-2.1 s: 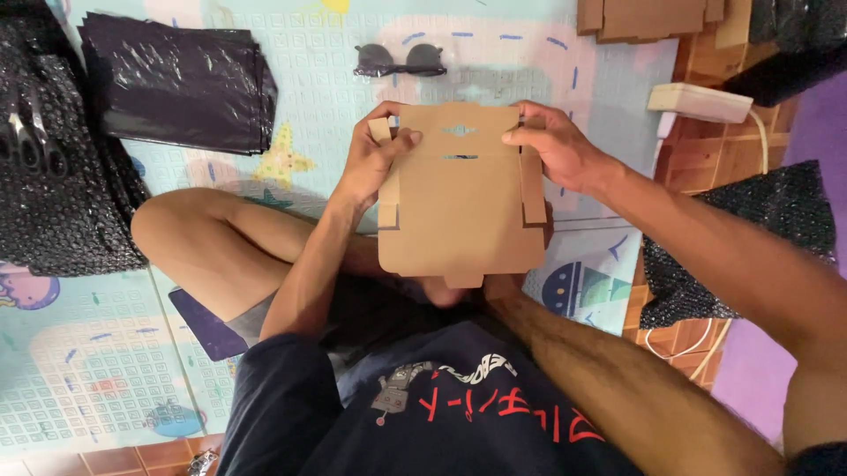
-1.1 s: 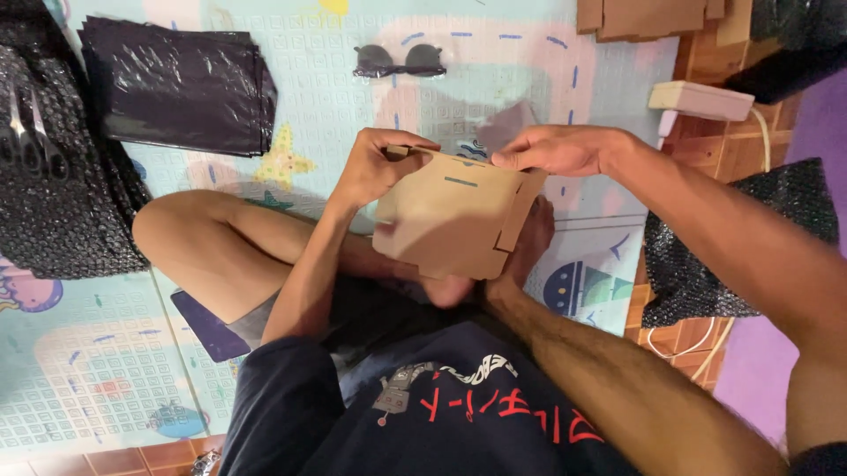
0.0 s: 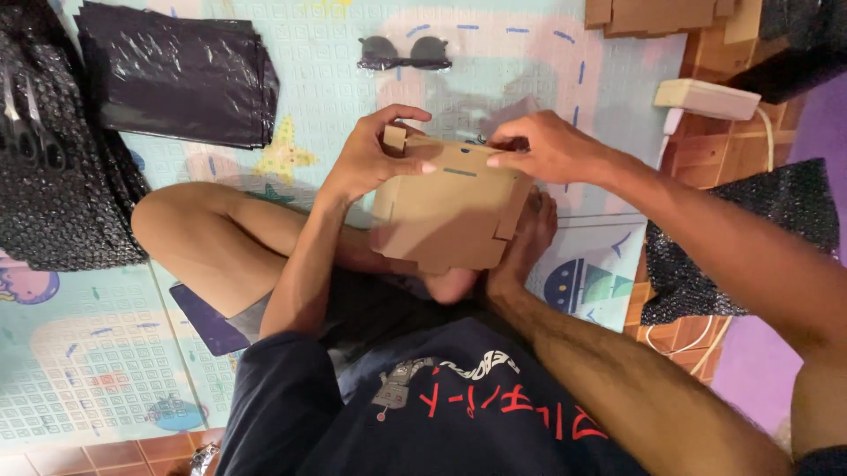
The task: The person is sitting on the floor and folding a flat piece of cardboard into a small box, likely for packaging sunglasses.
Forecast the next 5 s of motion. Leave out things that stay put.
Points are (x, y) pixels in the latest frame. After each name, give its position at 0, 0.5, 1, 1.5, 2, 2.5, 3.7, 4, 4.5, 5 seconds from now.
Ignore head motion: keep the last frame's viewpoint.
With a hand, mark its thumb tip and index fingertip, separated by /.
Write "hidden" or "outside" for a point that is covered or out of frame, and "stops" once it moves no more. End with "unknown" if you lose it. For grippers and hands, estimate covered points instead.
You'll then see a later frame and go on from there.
brown cardboard box blank: (451, 206) (447, 186) (445, 191) (451, 199) (451, 206) stops
left hand: (437, 171)/(428, 120) (428, 145)/(420, 102) (427, 158)/(425, 117) (429, 162)/(426, 131) (435, 155)/(419, 150) (428, 143)/(427, 136) (436, 142)/(443, 142) (432, 140)/(440, 138) (438, 141)/(442, 143) (443, 151)/(445, 145)
right hand: (487, 162)/(491, 155) (501, 141)/(503, 107) (475, 179)/(471, 113) (484, 178)/(473, 133) (480, 172)/(494, 171) (484, 167)/(482, 151) (459, 146)/(462, 140) (454, 140)/(465, 143) (459, 135)/(455, 145) (462, 137)/(458, 136)

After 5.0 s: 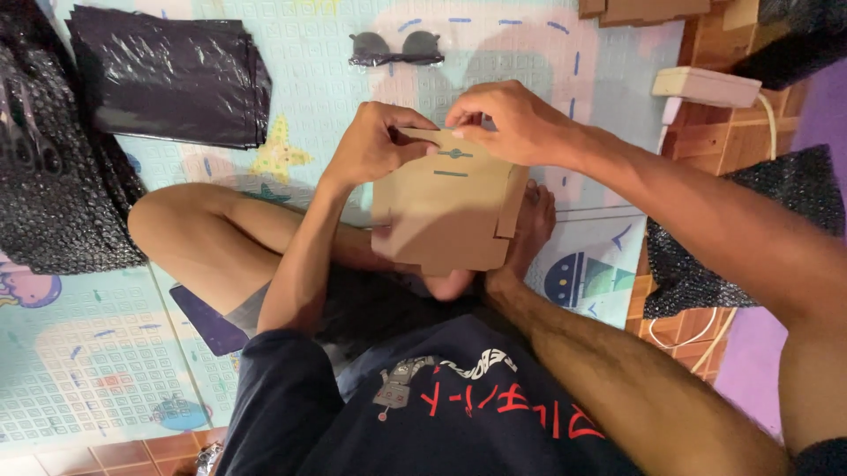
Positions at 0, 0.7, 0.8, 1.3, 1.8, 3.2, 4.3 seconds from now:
brown cardboard box blank: (445, 204) (450, 180) (446, 117) (467, 64) (443, 107) (441, 160) (431, 143)
left hand: (437, 145)/(440, 139) (398, 95)/(403, 65) (340, 58)/(361, 53) (397, 95)/(368, 68) (376, 97)/(361, 75) (342, 152)/(386, 111) (355, 83)/(372, 80)
right hand: (457, 131)/(453, 130) (477, 111)/(470, 113) (503, 74)/(498, 75) (522, 89)/(524, 72) (533, 133)/(512, 119) (531, 97)/(496, 94) (505, 88)/(492, 83)

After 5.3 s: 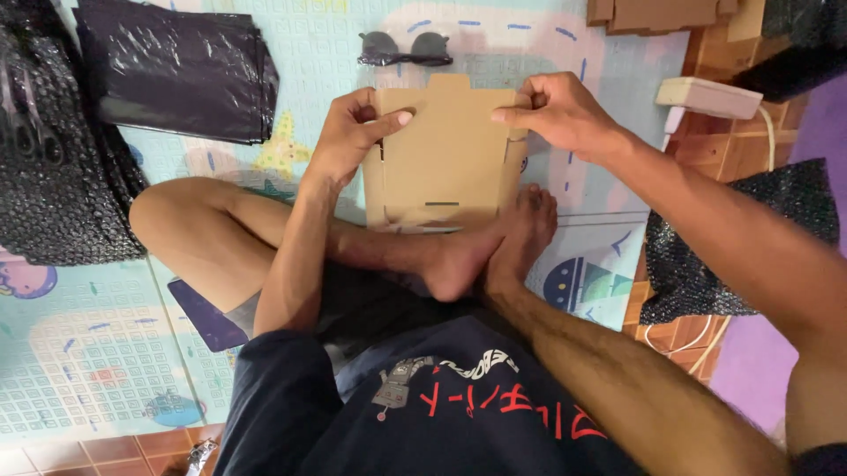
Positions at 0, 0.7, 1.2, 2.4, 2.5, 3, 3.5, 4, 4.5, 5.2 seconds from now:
brown cardboard box blank: (443, 156) (458, 124) (458, 148) (470, 154) (472, 159) (448, 172) (479, 175) (461, 158) (466, 177) (456, 181)
left hand: (408, 116)/(379, 124) (401, 108)/(404, 102) (412, 129)/(406, 92) (436, 140)/(443, 142) (437, 140)/(444, 142) (428, 139)/(425, 133) (442, 202)/(435, 193) (441, 169)/(418, 170) (450, 156)/(434, 145) (430, 144)/(421, 146)
right hand: (497, 117)/(524, 118) (507, 117)/(501, 117) (502, 132)/(491, 124) (493, 121)/(515, 122) (493, 117)/(507, 121) (443, 207)/(445, 137) (493, 117)/(503, 136) (466, 181)/(466, 98) (477, 166)/(513, 174) (470, 141)/(480, 153)

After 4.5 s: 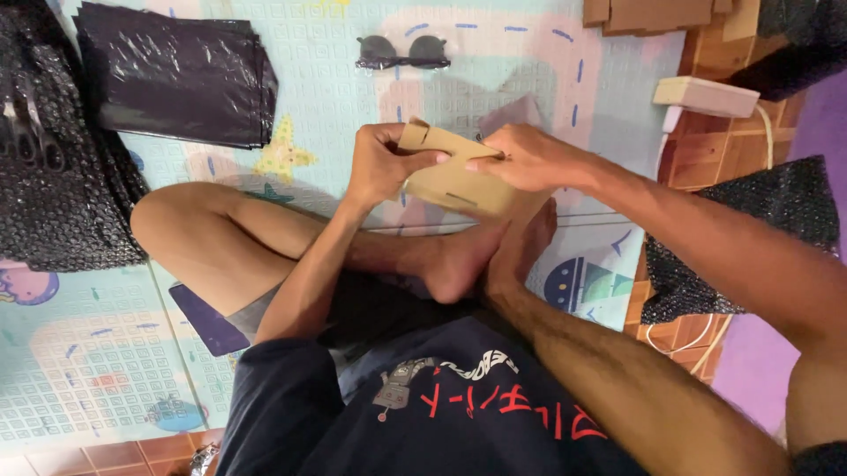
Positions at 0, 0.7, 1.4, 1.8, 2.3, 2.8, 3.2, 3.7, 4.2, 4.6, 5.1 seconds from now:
brown cardboard box blank: (463, 178) (454, 182) (472, 211) (466, 183) (481, 144) (467, 123) (468, 139) (467, 123) (464, 160) (489, 195) (482, 199)
left hand: (448, 157)/(431, 147) (427, 146)/(418, 147) (434, 140)/(428, 165) (426, 129)/(430, 139) (432, 142)/(435, 120) (435, 129)/(425, 122) (427, 141)/(416, 129) (410, 126)/(415, 117) (416, 132)/(421, 123) (447, 180)/(456, 165) (445, 170)/(449, 161)
right hand: (475, 167)/(511, 174) (467, 142)/(477, 154) (474, 170)/(477, 177) (477, 132)/(481, 144) (556, 53)/(525, 94) (502, 125)/(492, 110) (496, 134)/(492, 111) (512, 119)/(503, 118) (547, 102)/(497, 103) (501, 191)/(519, 198) (496, 196)/(496, 192)

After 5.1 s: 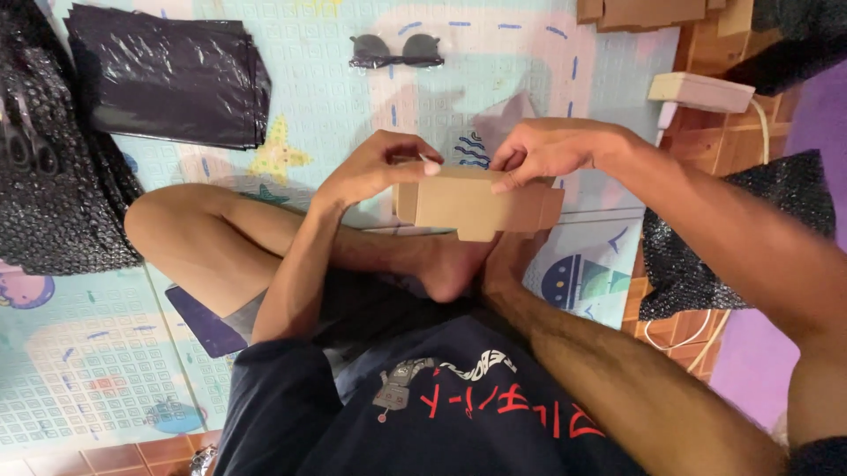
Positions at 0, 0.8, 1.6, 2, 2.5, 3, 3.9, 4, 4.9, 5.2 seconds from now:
brown cardboard box blank: (476, 198) (445, 169) (456, 131) (445, 136) (450, 146) (449, 169) (442, 113) (431, 89) (467, 97) (459, 132)
left hand: (438, 170)/(443, 160) (397, 116)/(405, 121) (425, 144)/(422, 131) (427, 150)/(400, 95) (433, 140)/(369, 79) (431, 152)/(411, 151) (388, 106)/(386, 128) (369, 95)/(376, 93) (331, 84)/(319, 57) (393, 136)/(395, 88)
right hand: (490, 196)/(491, 191) (487, 227)/(447, 122) (516, 109)/(519, 57) (453, 173)/(443, 102) (458, 153)/(455, 121) (462, 149)/(494, 160) (491, 81)/(502, 21) (510, 62)/(540, 7) (528, 135)/(515, 123) (520, 142)/(519, 134)

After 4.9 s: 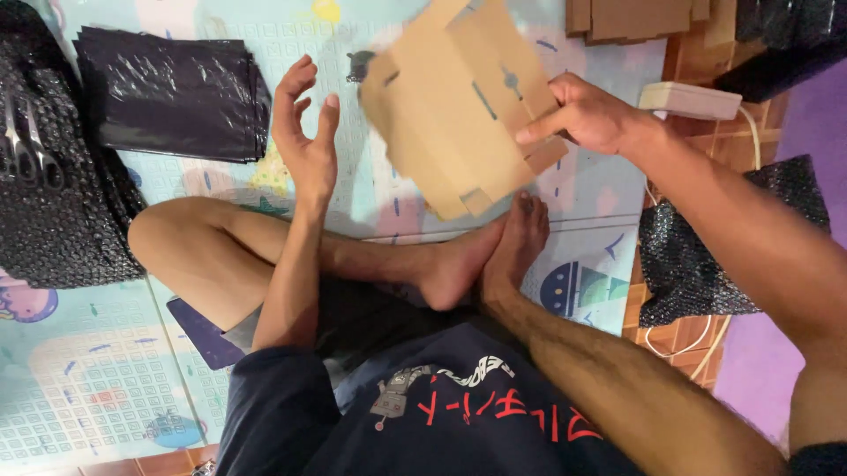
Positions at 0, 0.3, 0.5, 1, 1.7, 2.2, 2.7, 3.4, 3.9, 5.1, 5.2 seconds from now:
brown cardboard box blank: (461, 108) (454, 142) (444, 134) (444, 124) (437, 156) (436, 169) (443, 180) (433, 167) (428, 178) (455, 210) (459, 215)
left hand: (329, 98)/(317, 73) (389, 147)/(391, 100) (380, 122)/(379, 86) (385, 118)/(383, 86) (376, 115)/(374, 128) (385, 123)/(378, 96) (400, 130)/(395, 119) (386, 118)/(379, 108) (344, 118)/(356, 101) (408, 177)/(417, 163) (411, 181)/(424, 171)
right hand: (521, 143)/(508, 132) (513, 150)/(513, 143) (515, 85)/(506, 65) (504, 111)/(504, 114) (493, 97)/(471, 107) (477, 120)/(476, 117) (511, 65)/(495, 117) (488, 97)/(471, 102) (483, 116)/(486, 121) (480, 160)/(471, 150) (474, 167)/(465, 160)

